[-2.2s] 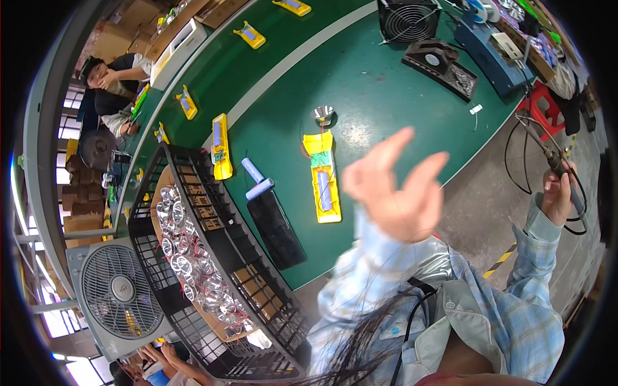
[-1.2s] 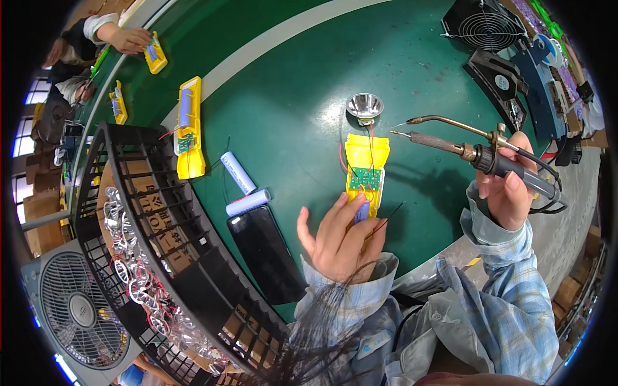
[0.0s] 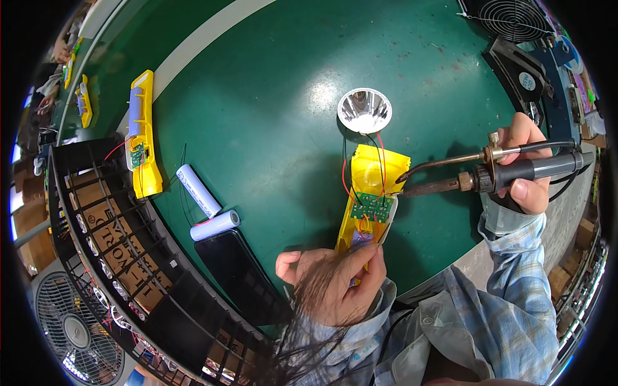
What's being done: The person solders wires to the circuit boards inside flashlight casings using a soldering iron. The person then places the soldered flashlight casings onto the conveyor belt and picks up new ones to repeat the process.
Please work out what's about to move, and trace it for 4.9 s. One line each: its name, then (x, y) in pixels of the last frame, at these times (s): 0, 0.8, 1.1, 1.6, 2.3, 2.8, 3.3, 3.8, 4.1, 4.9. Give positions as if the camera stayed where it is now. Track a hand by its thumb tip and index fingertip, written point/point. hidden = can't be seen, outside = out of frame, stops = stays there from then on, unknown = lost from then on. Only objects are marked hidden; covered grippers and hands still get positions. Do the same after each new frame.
soldering iron with solder feed tube: (486, 179) (553, 229) (492, 206) (491, 198) (485, 158) (496, 97) (531, 140) (513, 177) (493, 199) (469, 200)
yellow flashlight casing with wired reflector: (370, 210) (366, 217) (369, 215) (365, 216) (366, 215) (365, 219) (369, 228) stops
left hand: (365, 256)/(367, 248) (361, 255)/(363, 255) (366, 247)/(370, 252) (366, 251)/(368, 253) (363, 265)/(369, 256) (376, 261)/(358, 258) (361, 272)/(350, 257) (362, 269)/(349, 268) (364, 260)/(352, 265) (361, 262)/(351, 266)
right hand: (517, 190)/(509, 155) (568, 256)/(579, 204) (523, 222)/(526, 178) (527, 212)/(525, 169) (527, 170)/(504, 134) (528, 135)/(507, 86) (566, 152)/(544, 118) (542, 185)/(528, 139) (526, 206)/(515, 166) (502, 211)/(497, 169)

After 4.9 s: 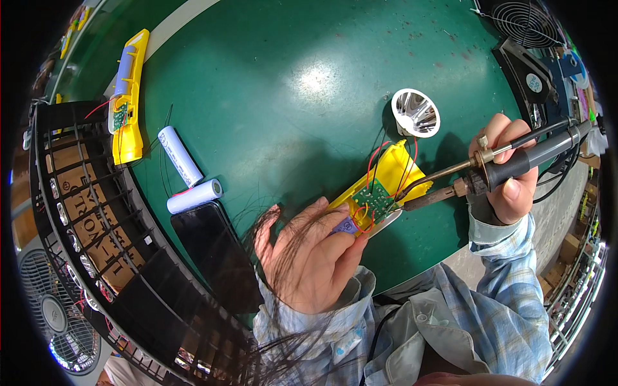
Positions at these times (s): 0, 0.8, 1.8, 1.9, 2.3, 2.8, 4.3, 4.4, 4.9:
soldering iron with solder feed tube: (477, 181) (479, 179) (475, 179) (475, 178) (482, 178) (477, 180) (480, 198) stops
right hand: (511, 192)/(504, 155) (513, 187)/(505, 153) (509, 188)/(495, 149) (510, 187)/(495, 150) (514, 186)/(499, 149) (511, 190)/(496, 150) (508, 228)/(509, 182) (508, 228)/(509, 182) (514, 223)/(514, 180)

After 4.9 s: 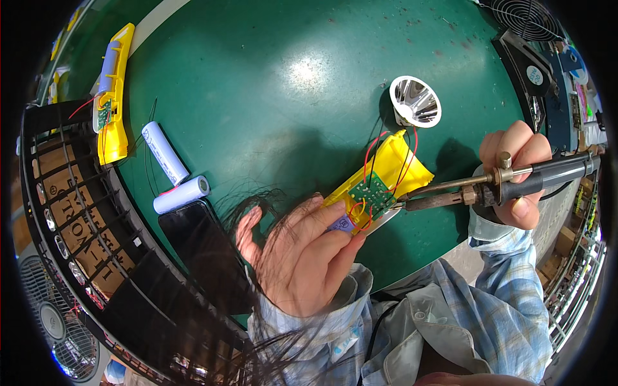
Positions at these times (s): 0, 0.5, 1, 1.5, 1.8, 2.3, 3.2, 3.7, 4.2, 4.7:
soldering iron with solder feed tube: (487, 192) (483, 193) (487, 186) (522, 168) (535, 197) (512, 193) (495, 216) (491, 219) (520, 210) (558, 172)
yellow flashlight casing with wired reflector: (368, 197) (368, 197) (368, 196) (369, 198) (364, 192) (365, 195) (372, 197) (367, 200) (361, 211) (365, 194)
right hand: (519, 220)/(519, 175) (515, 219)/(515, 174) (520, 207)/(517, 166) (552, 184)/(544, 147) (561, 213)/(555, 188) (541, 214)/(540, 175) (526, 242)/(525, 194) (524, 247)/(522, 196) (547, 241)/(544, 191) (570, 197)/(573, 171)

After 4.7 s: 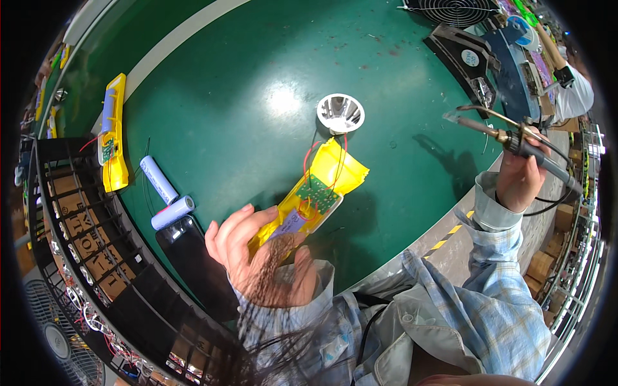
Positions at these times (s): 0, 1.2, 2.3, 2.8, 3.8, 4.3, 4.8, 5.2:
soldering iron with solder feed tube: (515, 144) (423, 176) hidden (420, 179) stops
yellow flashlight casing with wired reflector: (313, 198) (322, 204) stops
right hand: (533, 163)/(531, 137) (459, 192)/(454, 149) unknown

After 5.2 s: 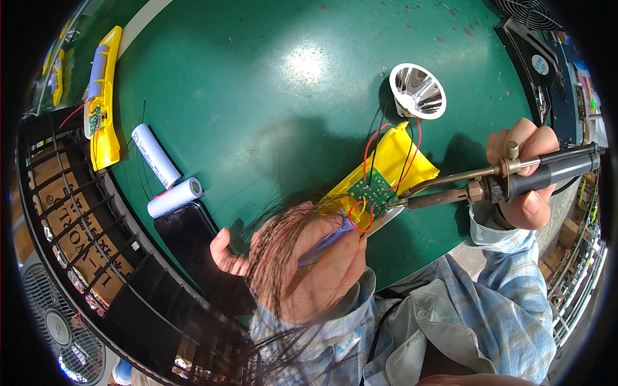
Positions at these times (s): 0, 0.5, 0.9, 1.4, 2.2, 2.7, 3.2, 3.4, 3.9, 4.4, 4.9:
soldering iron with solder feed tube: (493, 188) (502, 182) (508, 178) (532, 147) (528, 102) (513, 91) (531, 97) (515, 77) (503, 64) (490, 56) (500, 64)
yellow flashlight casing with wired reflector: (367, 197) (368, 197) (368, 195) (361, 186) hidden outside hidden hidden hidden hidden hidden
left hand: (342, 244)/(349, 237) (341, 244)/(349, 239) (343, 243)/(350, 236) (347, 238)/(312, 198) unknown

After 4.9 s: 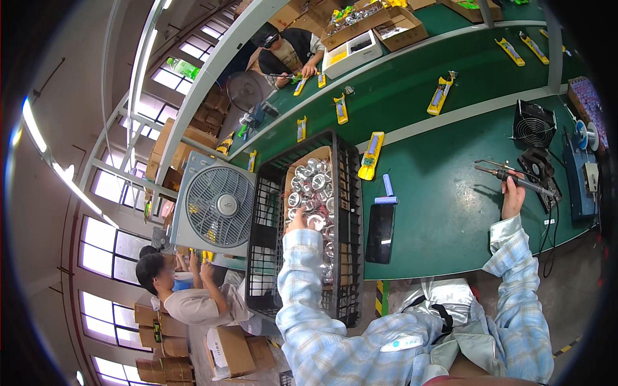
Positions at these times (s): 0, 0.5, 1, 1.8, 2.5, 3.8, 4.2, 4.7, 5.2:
soldering iron with solder feed tube: (504, 175) (508, 177) (502, 176) (511, 177) (506, 180) (468, 219) (468, 219) (469, 217) (466, 222)
yellow flashlight casing with battery: (371, 155) (371, 155) (371, 150) (437, 188) (438, 202) (447, 214) (450, 214) (446, 210) (447, 209)
silver reflector cup with wires: hidden (321, 163) hidden hidden hidden (411, 242) (413, 241) (415, 232) (418, 231)
left hand: (313, 223)/(303, 209) (311, 166)/(310, 156) (371, 158)/(360, 147) (437, 207)/(427, 196) (421, 226)/(428, 223) (423, 238)/(421, 234) (425, 240)/(423, 234) (425, 230)/(421, 225) (426, 229)/(424, 224)
right hand: (510, 178)/(510, 171) (511, 178)/(511, 171) (510, 180)/(510, 173) (516, 181)/(516, 173) (514, 184)/(513, 176) (473, 222)/(482, 209) (469, 225)/(479, 210) (470, 222)/(481, 208) (466, 230)/(476, 214)

